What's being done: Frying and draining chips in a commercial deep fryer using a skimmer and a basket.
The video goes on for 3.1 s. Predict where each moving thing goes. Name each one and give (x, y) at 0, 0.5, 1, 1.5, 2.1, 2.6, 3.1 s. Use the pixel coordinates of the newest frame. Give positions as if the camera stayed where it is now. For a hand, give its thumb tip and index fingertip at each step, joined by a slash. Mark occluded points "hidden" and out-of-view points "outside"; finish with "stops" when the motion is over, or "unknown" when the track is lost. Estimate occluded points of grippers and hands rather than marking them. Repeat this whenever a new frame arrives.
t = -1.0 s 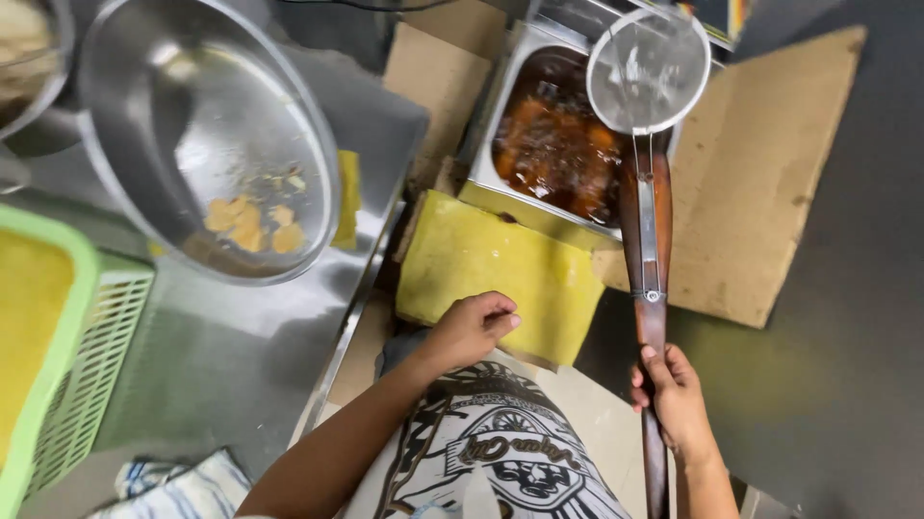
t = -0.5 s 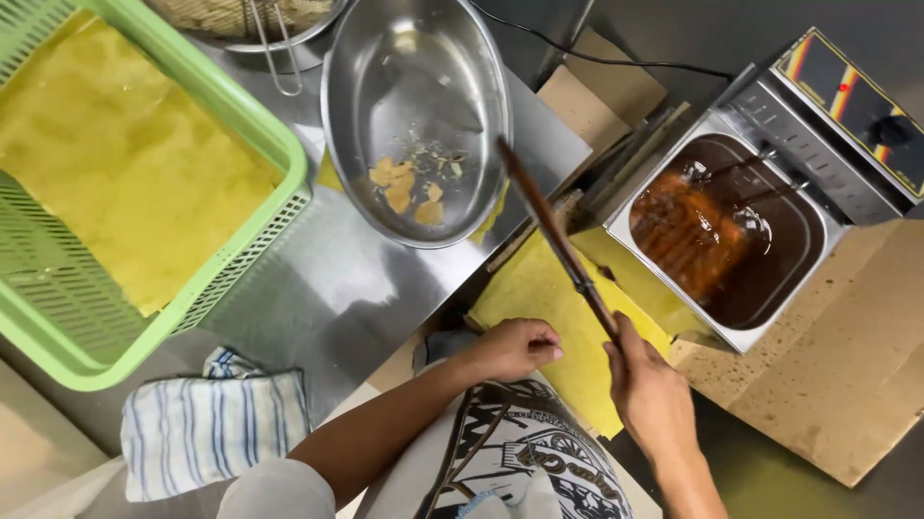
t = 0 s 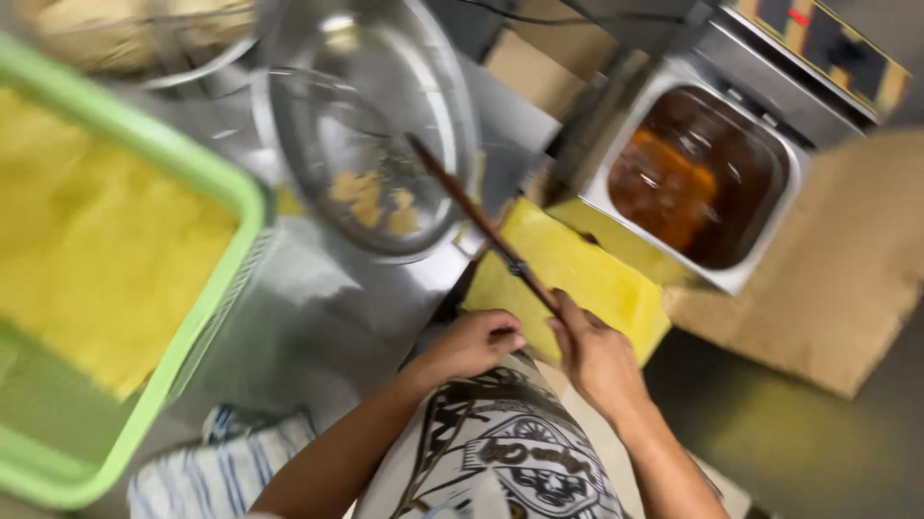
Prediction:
mesh skimmer with long wooden handle: (500, 247) (622, 279) (745, 360) (767, 342) (579, 262) (425, 220) (418, 229)
left hand: (524, 338)/(526, 330) (547, 361)/(556, 347) (593, 404)/(584, 386) (571, 440)/(561, 426) (515, 421)/(507, 396) (407, 390)/(410, 370) (326, 357)/(329, 362)
right hand: (551, 324)/(554, 290) (627, 374)/(627, 345) (716, 430)/(707, 428) (734, 409)/(728, 405) (600, 359)/(604, 317) (460, 310)/(469, 260) (471, 262)/(482, 237)

